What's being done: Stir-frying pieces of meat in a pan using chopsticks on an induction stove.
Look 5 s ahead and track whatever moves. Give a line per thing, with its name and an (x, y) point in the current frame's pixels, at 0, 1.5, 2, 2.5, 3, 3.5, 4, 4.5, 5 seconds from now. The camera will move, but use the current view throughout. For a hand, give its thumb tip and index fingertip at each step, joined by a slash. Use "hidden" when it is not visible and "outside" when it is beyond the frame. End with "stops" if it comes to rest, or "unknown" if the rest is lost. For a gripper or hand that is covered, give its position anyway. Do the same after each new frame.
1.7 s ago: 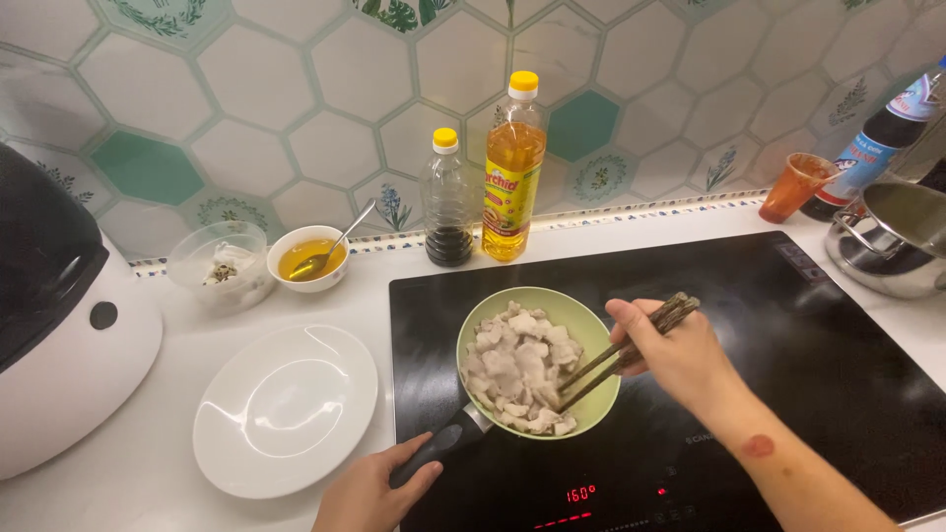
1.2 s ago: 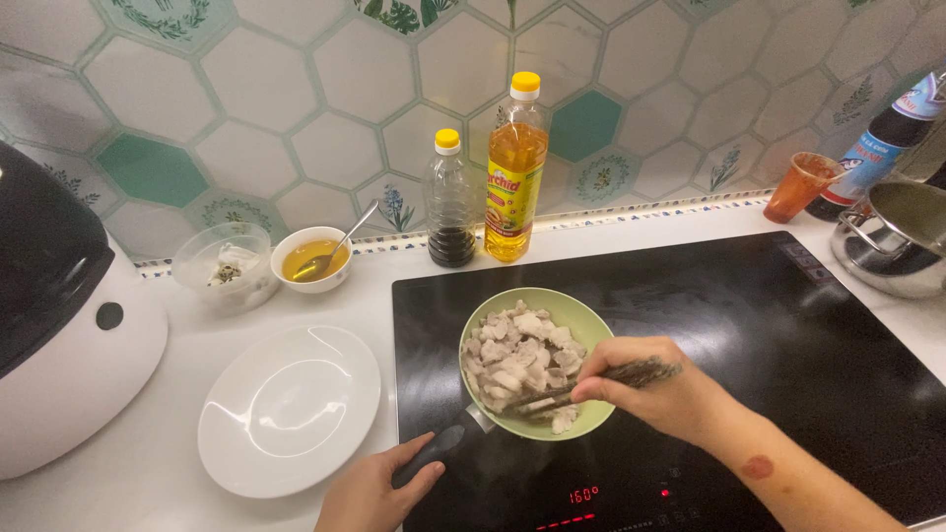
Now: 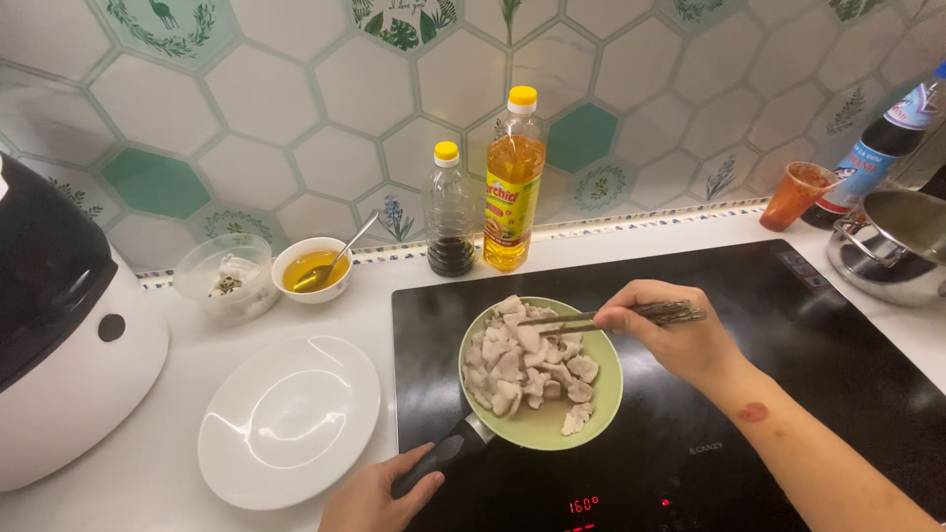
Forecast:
pair of dark wooden chopsticks: (609, 318) (597, 298) (545, 335) (591, 323) (574, 365) (604, 345) (610, 322) (600, 353) (639, 313)
pale sliced meat pieces: (528, 364) (538, 380) (540, 389) (537, 382) (538, 378) (539, 376) (545, 372) (535, 378) (541, 373)
right hand: (606, 315)/(603, 317) (594, 284)/(587, 288) (546, 315)/(540, 330) (587, 313)/(592, 321) (575, 360)/(574, 361) (597, 325)/(594, 340) (607, 319)/(609, 322) (599, 326)/(593, 340) (630, 304)/(628, 311)

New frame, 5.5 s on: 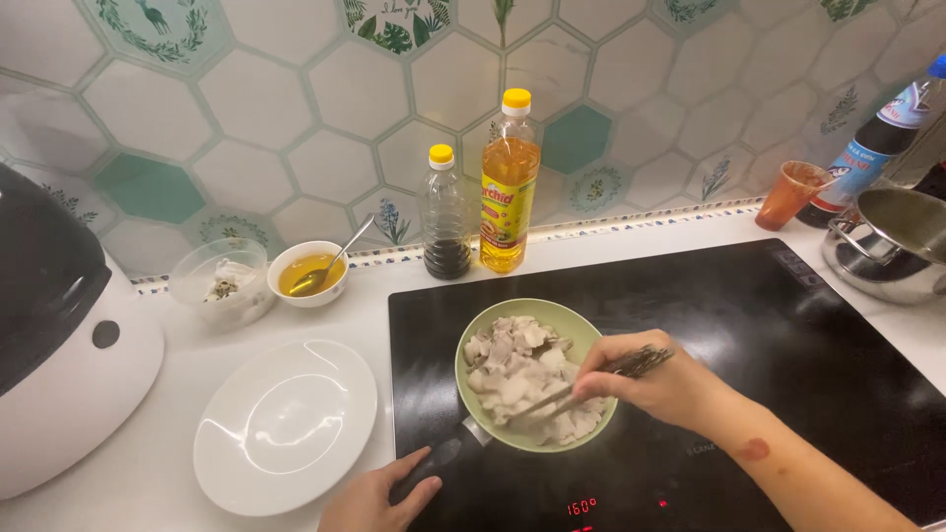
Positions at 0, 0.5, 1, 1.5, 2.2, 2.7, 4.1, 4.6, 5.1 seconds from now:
pair of dark wooden chopsticks: (588, 386) (616, 341) (595, 370) (636, 352) (620, 325) (627, 364) (567, 324) (603, 315) (629, 325)
left hand: (435, 484)/(427, 447) (434, 485)/(425, 451) (435, 485)/(427, 449) (436, 480)/(427, 448) (435, 481)/(426, 448) (435, 481)/(425, 448) (437, 479)/(425, 448) (436, 488)/(419, 440) outside
right hand: (582, 388)/(584, 387) (609, 332)/(611, 340) (592, 376)/(592, 375) (618, 324)/(625, 346) (620, 323)/(616, 324) (620, 355)/(619, 362) (559, 317)/(555, 320) (598, 297)/(590, 304) (621, 308)/(619, 320)

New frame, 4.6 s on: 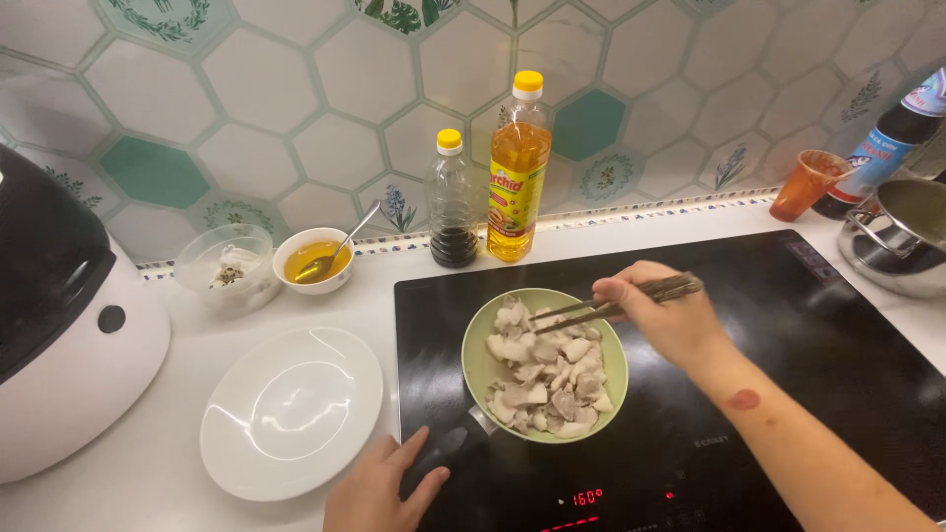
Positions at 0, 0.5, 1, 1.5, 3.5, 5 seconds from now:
pair of dark wooden chopsticks: (612, 304) (640, 315) (637, 312) (568, 365) hidden (302, 372)
cooking oil bottle with yellow label: (517, 177) (517, 177) (517, 177) (517, 177) (537, 167) (695, 357)
yellow oil bottle cap: (528, 81) (528, 81) (528, 81) (528, 81) (559, 57) (585, 220)
left hand: (440, 474)/(423, 427) outside/(568, 520) (491, 458)/(469, 444) (445, 462)/(425, 446) (377, 318)/(368, 275) (603, 255)/(612, 208)
right hand: (608, 286)/(599, 293) (632, 297)/(628, 309) (634, 290)/(625, 299) (556, 362)/(555, 364) (516, 173)/(555, 151) (664, 366)/(639, 283)

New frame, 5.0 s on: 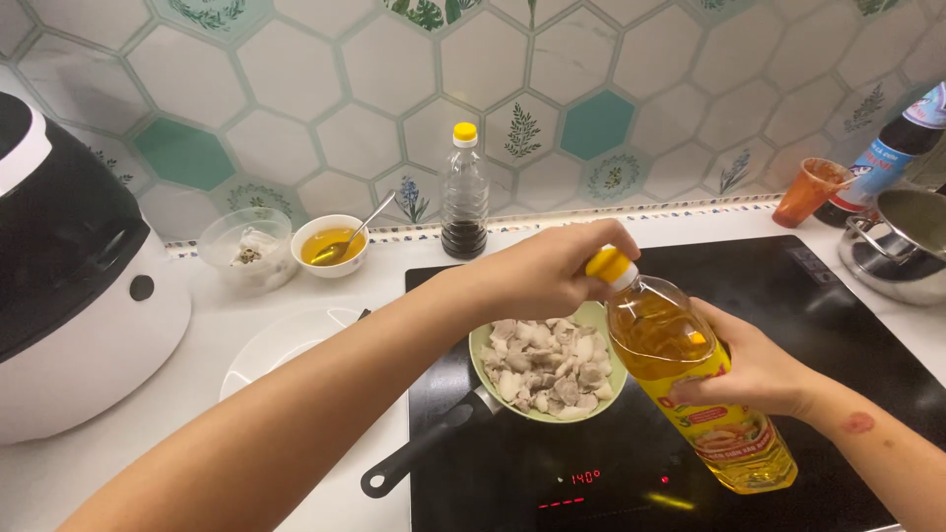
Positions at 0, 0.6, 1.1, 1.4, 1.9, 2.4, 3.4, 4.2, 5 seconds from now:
pair of dark wooden chopsticks: (362, 316) (362, 316) (362, 316) (362, 316) (362, 316) (362, 316) hidden (387, 455) (645, 399)
cooking oil bottle with yellow label: (701, 387) (719, 447) (733, 458) (732, 457) (733, 454) (717, 427) (766, 428) (677, 258) (583, 228)
yellow oil bottle cap: (606, 265) (560, 295) (515, 310) (513, 313) (517, 317) (560, 314) (663, 315) (733, 157) (606, 139)
pale sliced meat pieces: (547, 365) (547, 365) (547, 365) (547, 365) (547, 365) (547, 365) (547, 365) (547, 365) (559, 426)
left hand: (619, 291)/(628, 250) (587, 299)/(554, 322) (535, 317)/(511, 310) (536, 322)/(510, 314) (539, 328)/(514, 316) (570, 333)/(561, 311) (623, 349)/(663, 305) (375, 499)/(359, 476) (518, 461)/(500, 428)
right hand: (673, 394)/(651, 316) (688, 452)/(675, 384) (694, 465)/(683, 402) (692, 463)/(680, 404) (691, 459)/(677, 398) (678, 431)/(668, 367) (743, 445)/(678, 360) (653, 251)/(708, 225) (636, 381)/(634, 382)

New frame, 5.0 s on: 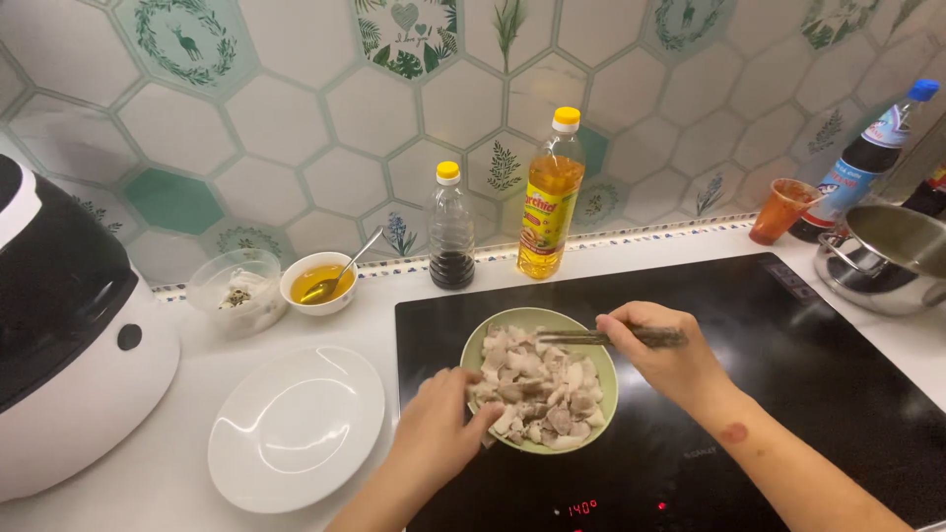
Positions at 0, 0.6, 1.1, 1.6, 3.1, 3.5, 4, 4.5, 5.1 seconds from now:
pair of dark wooden chopsticks: (609, 337) (570, 355) (648, 309) (636, 306) (541, 327) (577, 310) (568, 326) (570, 304) (610, 282)
pale sliced meat pieces: (537, 387) (535, 363) (538, 362) (539, 361) (529, 362) (531, 358) (529, 355) (529, 368) (536, 358)
left hand: (497, 411)/(479, 384) (526, 490)/(531, 475) outside (524, 512)/(527, 474) (433, 446)/(412, 439) (433, 444)/(411, 436) (433, 445)/(410, 436) (433, 446)/(411, 442) (432, 444)/(408, 433)
right hand: (603, 327)/(601, 330) (562, 331)/(562, 342) (645, 271)/(637, 293) (624, 284)/(624, 293) (541, 334)/(548, 337) (581, 307)/(586, 312) (566, 338)/(568, 339) (569, 298)/(569, 308) (598, 288)/(597, 293)

